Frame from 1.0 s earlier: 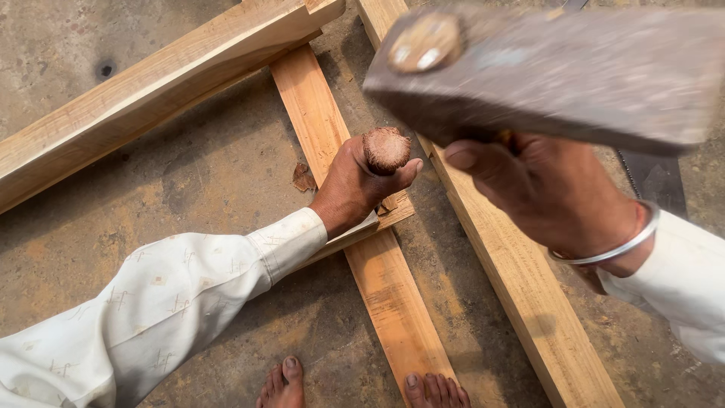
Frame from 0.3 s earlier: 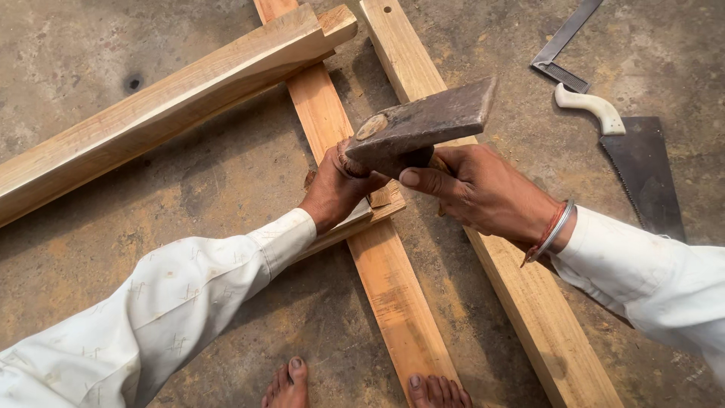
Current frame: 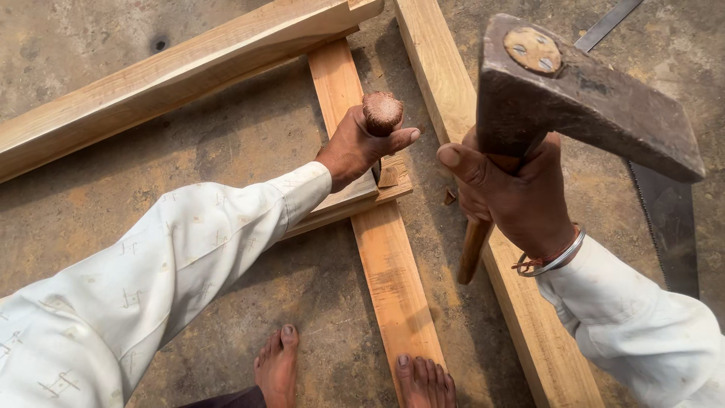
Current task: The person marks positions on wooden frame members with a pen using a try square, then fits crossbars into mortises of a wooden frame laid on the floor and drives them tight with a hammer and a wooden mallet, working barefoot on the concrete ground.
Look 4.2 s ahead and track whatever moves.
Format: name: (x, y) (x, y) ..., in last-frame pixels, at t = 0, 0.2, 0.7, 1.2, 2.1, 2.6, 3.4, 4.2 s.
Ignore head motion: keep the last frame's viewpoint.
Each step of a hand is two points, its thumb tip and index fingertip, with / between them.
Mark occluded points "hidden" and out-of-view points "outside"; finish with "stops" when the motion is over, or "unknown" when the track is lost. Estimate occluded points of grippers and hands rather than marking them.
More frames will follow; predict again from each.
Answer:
adze-style hammer with wooden handle: (549, 113) (529, 172) (518, 180) (535, 167) (547, 170) (510, 84) (478, 62) (484, 101)
wooden-handled chisel: (381, 125) (387, 121) (389, 120) (402, 123) (420, 133) (422, 138) (390, 145) (407, 146)
left hand: (417, 135)/(385, 138) (424, 130)/(398, 134) (428, 129)/(399, 137) (442, 138)/(412, 144) (450, 151)/(429, 149) (445, 156)/(434, 142) (423, 157)/(403, 162) (439, 157)/(426, 144)
right hand: (458, 159)/(480, 177) (453, 172)/(465, 181) (441, 184)/(453, 184) (458, 167)/(471, 164) (469, 171)/(477, 175) (483, 126)/(482, 161) (447, 111)/(477, 162) (440, 141)/(467, 180)

